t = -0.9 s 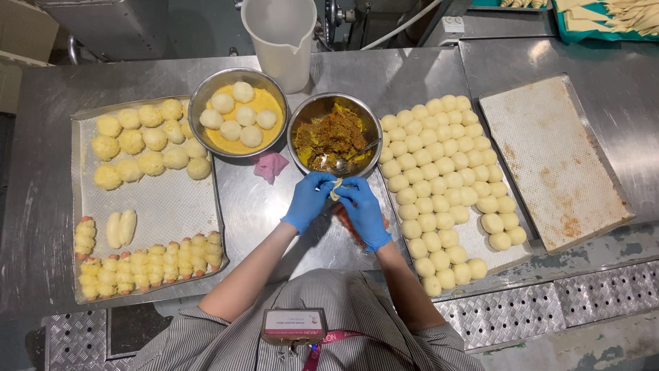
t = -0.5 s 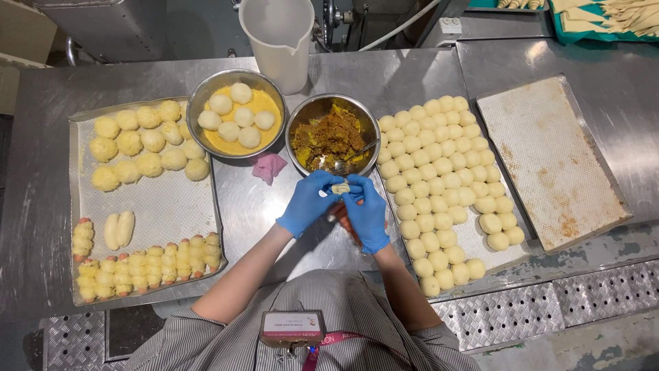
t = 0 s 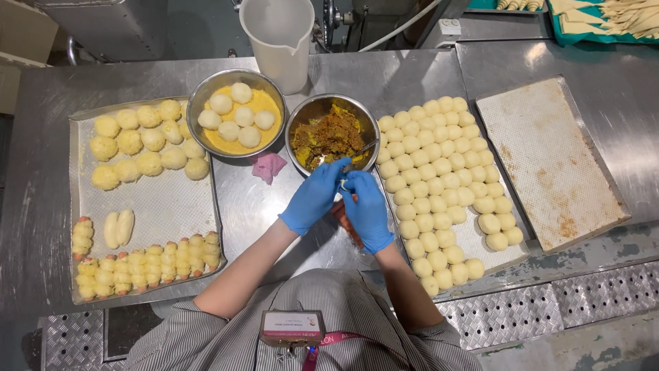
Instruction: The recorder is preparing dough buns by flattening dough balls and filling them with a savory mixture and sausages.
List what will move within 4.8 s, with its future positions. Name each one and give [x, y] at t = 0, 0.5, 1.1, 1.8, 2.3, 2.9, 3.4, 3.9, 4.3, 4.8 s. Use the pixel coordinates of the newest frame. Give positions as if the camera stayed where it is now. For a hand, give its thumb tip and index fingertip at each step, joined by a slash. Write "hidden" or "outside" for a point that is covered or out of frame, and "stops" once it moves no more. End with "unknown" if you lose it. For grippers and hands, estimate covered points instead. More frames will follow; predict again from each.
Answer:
round filled dough bun: [340, 188] [330, 194] [328, 194] [330, 186] [324, 171] [313, 175] [286, 190] [248, 209] [250, 131] [243, 98]
left hand: [341, 187]/[345, 159] [333, 169]/[346, 173] [326, 160]/[338, 176] [324, 158]/[342, 167] [306, 149]/[325, 148] [315, 162]/[316, 146] [270, 170]/[288, 167] [229, 193]/[248, 186] [195, 206]/[214, 199] [178, 206]/[189, 203]
right hand: [342, 190]/[348, 184] [337, 190]/[336, 177] [337, 194]/[327, 175] [339, 189]/[331, 169] [333, 197]/[337, 158] [337, 197]/[335, 188] [301, 202]/[297, 190] [232, 185]/[233, 193] [258, 107]/[245, 116] [240, 110]/[240, 89]

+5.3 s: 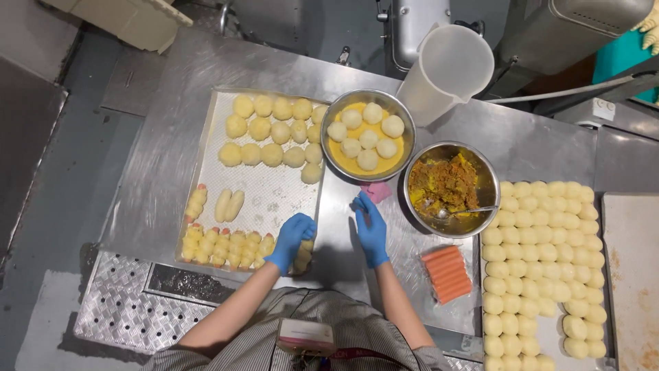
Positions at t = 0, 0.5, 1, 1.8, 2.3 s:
pair of oblong dough pieces: [230, 205] [231, 199] [230, 200] [353, 249] [397, 261]
left hand: [306, 220]/[310, 226] [249, 205]/[227, 186] [242, 206]/[228, 189] [360, 240]/[358, 227] [378, 239]/[375, 214]
right hand: [358, 212]/[363, 194] [337, 252]/[334, 238] [348, 268]/[346, 253] [351, 254]/[356, 234] [393, 264]/[394, 250]

